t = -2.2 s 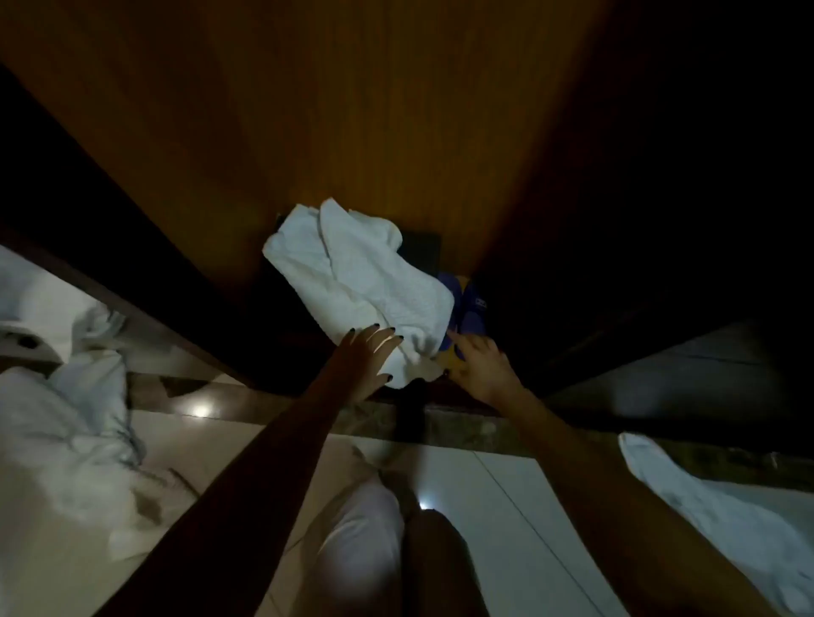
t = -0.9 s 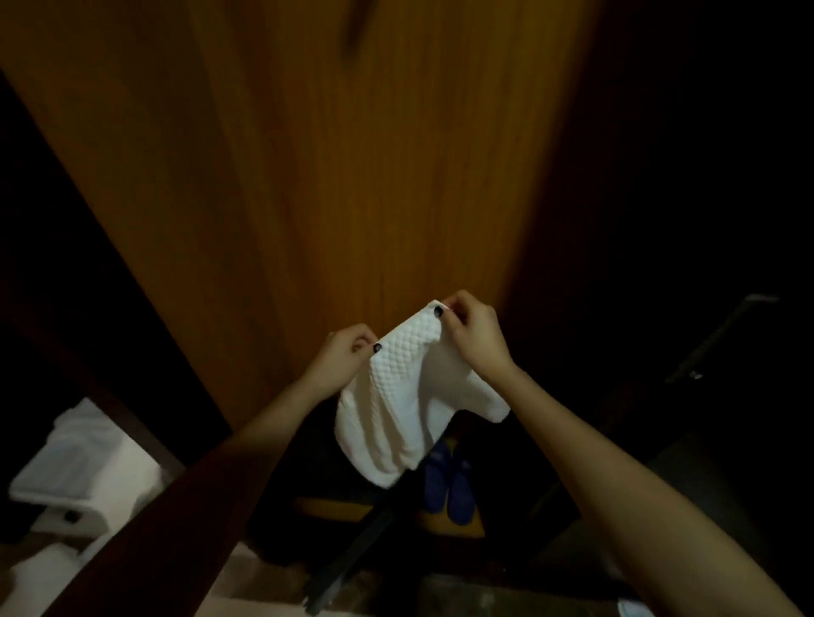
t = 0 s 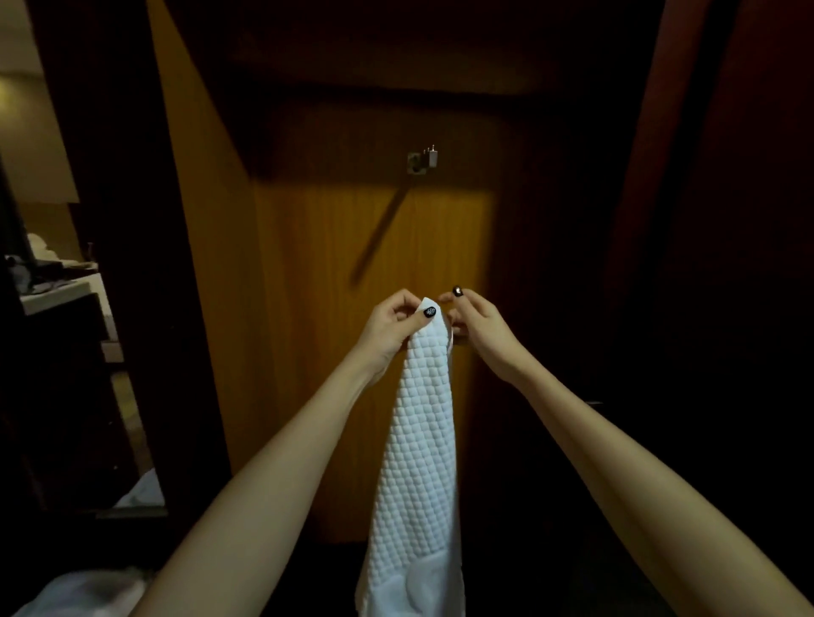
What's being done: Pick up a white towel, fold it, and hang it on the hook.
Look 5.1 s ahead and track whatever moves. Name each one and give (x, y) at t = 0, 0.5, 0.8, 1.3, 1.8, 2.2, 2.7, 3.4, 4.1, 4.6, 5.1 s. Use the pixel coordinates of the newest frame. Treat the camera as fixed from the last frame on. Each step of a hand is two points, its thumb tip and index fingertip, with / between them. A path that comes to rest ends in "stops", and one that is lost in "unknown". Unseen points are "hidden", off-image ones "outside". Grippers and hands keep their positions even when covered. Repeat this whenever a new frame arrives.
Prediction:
white textured towel: (417, 490) (381, 509) (380, 499) (397, 522) (429, 540) (409, 533) (410, 533) (382, 511) (363, 520) (387, 503) (372, 508)
left hand: (432, 312)/(427, 315) (388, 251)/(382, 258) (345, 256)/(344, 264) (357, 329)/(357, 308) (432, 398)/(418, 377) (438, 364)/(430, 361) (416, 349)/(419, 344) (396, 347)/(405, 342) (381, 370)/(384, 344) (373, 348)/(377, 344) (353, 337)/(358, 339)
right hand: (448, 293)/(434, 304) (449, 429)/(450, 426) (473, 450)/(477, 464) (476, 351)/(475, 366) (471, 327)/(463, 339) (452, 389)/(473, 324) (439, 410)/(431, 385) (406, 350)/(412, 353) (385, 351)/(392, 357) (422, 369)/(459, 393) (484, 416)/(527, 429)

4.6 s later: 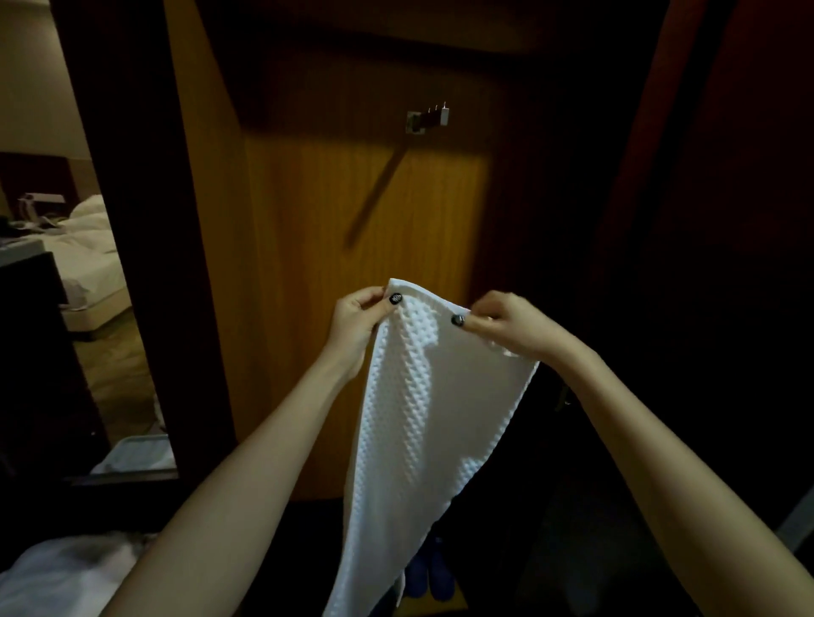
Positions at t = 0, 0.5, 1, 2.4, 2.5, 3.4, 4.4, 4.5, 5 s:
white textured towel: (413, 439) (398, 446) (450, 463) (450, 463) (447, 468) (441, 481) (423, 457) (420, 460) (400, 468)
left hand: (398, 298)/(402, 294) (375, 289)/(382, 290) (383, 307)/(386, 296) (392, 301)/(389, 299) (392, 307)/(389, 308) (445, 308)/(451, 300) (418, 296)/(419, 283) (411, 294)/(411, 282) (396, 290)/(383, 271)
right hand: (449, 316)/(479, 340) (500, 361)/(539, 371) (520, 313)/(548, 329) (541, 321)/(551, 327) (537, 331)/(546, 338) (460, 319)/(474, 323) (458, 326)/(485, 322) (456, 327)/(473, 319) (450, 321)/(472, 324)

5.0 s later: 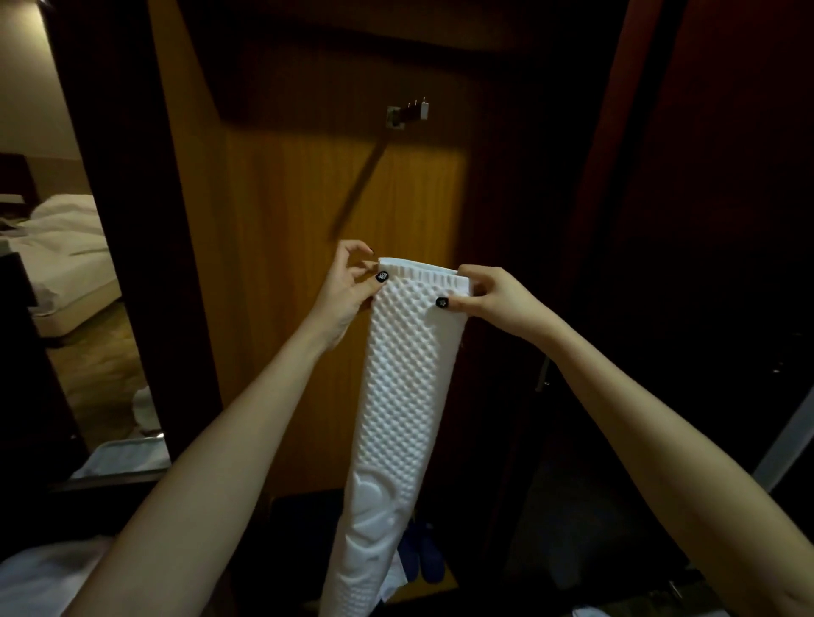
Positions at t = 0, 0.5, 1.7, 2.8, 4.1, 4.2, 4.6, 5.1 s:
white textured towel: (394, 439) (435, 432) (451, 382) (400, 401) (426, 403) (430, 398) (442, 386) (439, 384)
left hand: (385, 274)/(373, 256) (420, 287)/(416, 255) (430, 248)/(410, 234) (405, 258)/(405, 281) (376, 303)/(397, 317) (385, 316)/(397, 331) (406, 321)/(408, 310) (416, 321)/(412, 314)
right hand: (437, 301)/(457, 304) (459, 263)/(476, 231) (473, 286)/(501, 234) (450, 273)/(454, 239) (454, 277)/(457, 251) (461, 275)/(461, 249) (479, 264)/(482, 234) (477, 261)/(480, 236)

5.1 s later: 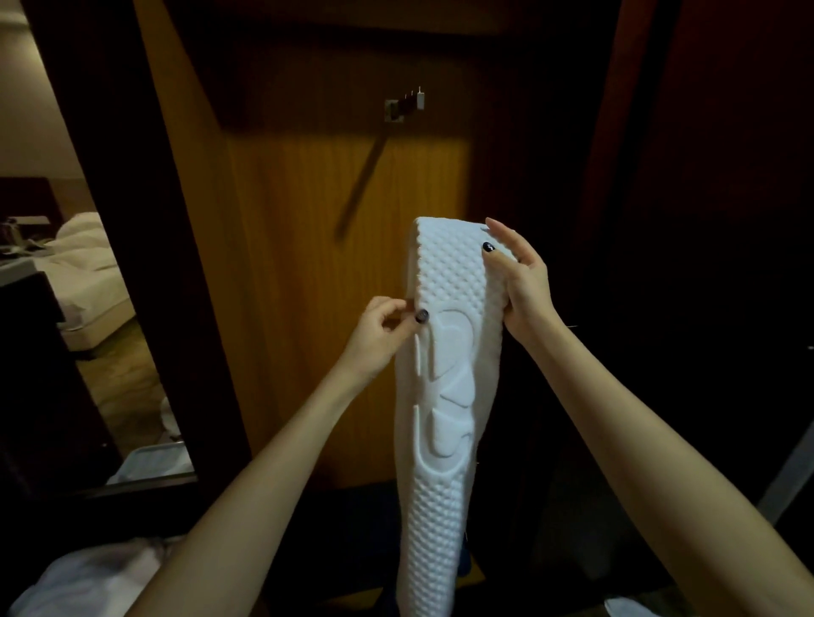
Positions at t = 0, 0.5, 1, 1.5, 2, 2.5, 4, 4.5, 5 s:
white textured towel: (448, 379) (440, 388) (443, 409) (421, 395) (448, 389) (482, 362) (472, 352) (477, 354) (484, 369)
left hand: (421, 316)/(417, 309) (429, 298)/(429, 295) (416, 311)/(415, 308) (396, 285)/(394, 281) (402, 307)/(393, 293) (425, 397)/(426, 403) (406, 463)/(404, 456) (391, 479)/(391, 471) (470, 356)/(451, 334)
right hand: (480, 252)/(482, 225) (497, 254)/(505, 230) (457, 298)/(467, 255) (442, 313)/(454, 268) (459, 291)/(456, 254) (508, 253)/(515, 215) (533, 265)/(546, 232) (538, 273)/(552, 239) (496, 278)/(490, 241)

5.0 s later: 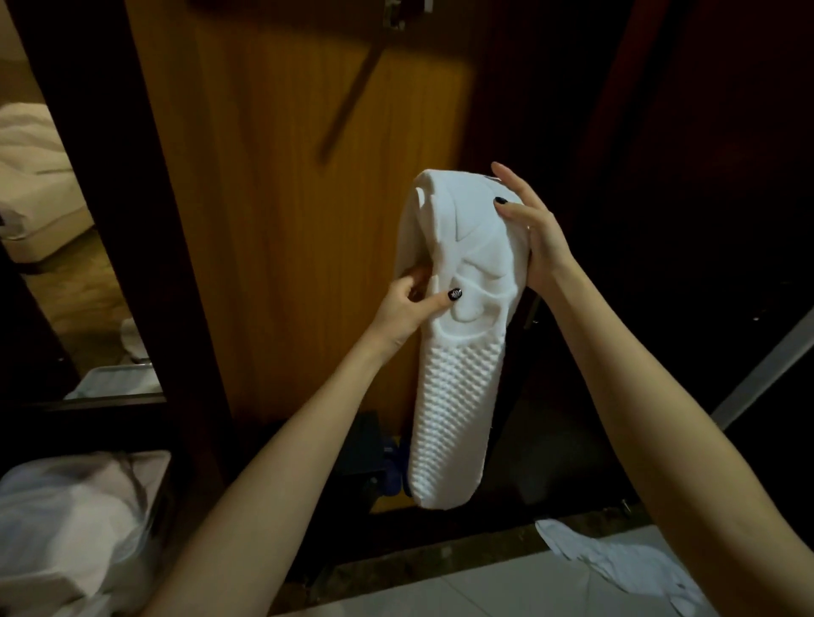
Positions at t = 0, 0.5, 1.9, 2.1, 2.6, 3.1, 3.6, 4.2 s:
white textured towel: (467, 305) (459, 309) (506, 282) (511, 287) (497, 294) (512, 279) (508, 297) (502, 307)
left hand: (455, 291)/(436, 270) (440, 296)/(441, 290) (433, 359)/(408, 381) (435, 393)/(399, 398) (398, 413)/(384, 416) (410, 387)/(404, 420) (374, 367)/(381, 373) (373, 379)/(373, 363)
right hand: (491, 213)/(490, 172) (483, 215)/(491, 178) (562, 180)/(577, 150) (570, 182)/(583, 155) (568, 204)/(581, 182) (589, 184)/(601, 164) (606, 211)/(621, 192) (610, 230)/(627, 216)

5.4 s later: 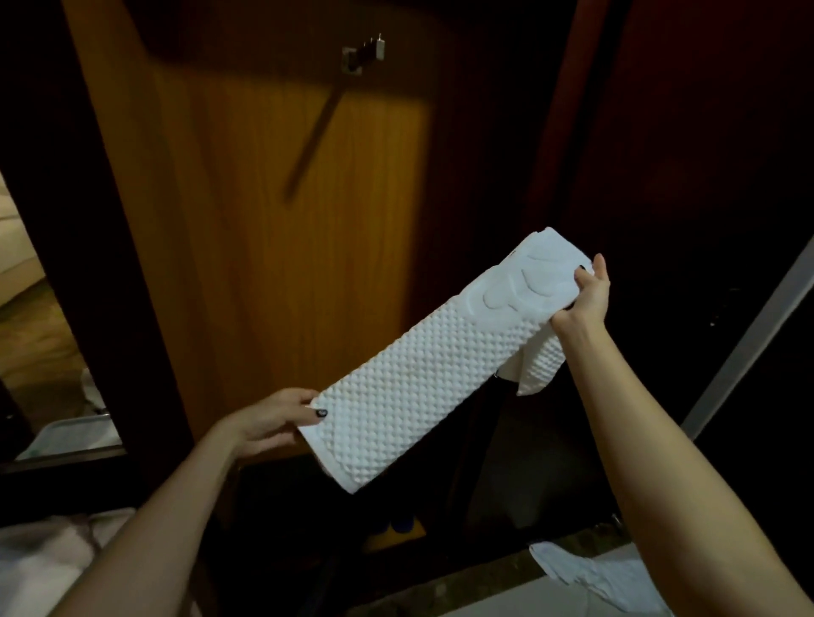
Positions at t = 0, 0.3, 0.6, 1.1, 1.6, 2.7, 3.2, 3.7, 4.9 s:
white textured towel: (464, 337) (454, 322) (434, 313) (409, 194) (399, 41) (359, 34) (352, 55) (356, 133) (354, 100)
left hand: (327, 414)/(338, 405) (302, 367)/(309, 333) (267, 363)/(292, 334) (222, 220)/(221, 190) (198, 33)/outside (206, 60)/(198, 48) (225, 112)/(217, 100) (310, 139)/(306, 134) (325, 118)/(340, 87)
right hand: (570, 274)/(589, 260) (563, 273)/(584, 259) (556, 256)/(570, 248) (522, 155)/(546, 124) (506, 24)/outside (416, 31)/(430, 21) (404, 48)/(409, 48) (388, 122)/(391, 103) (399, 85)/(388, 49)

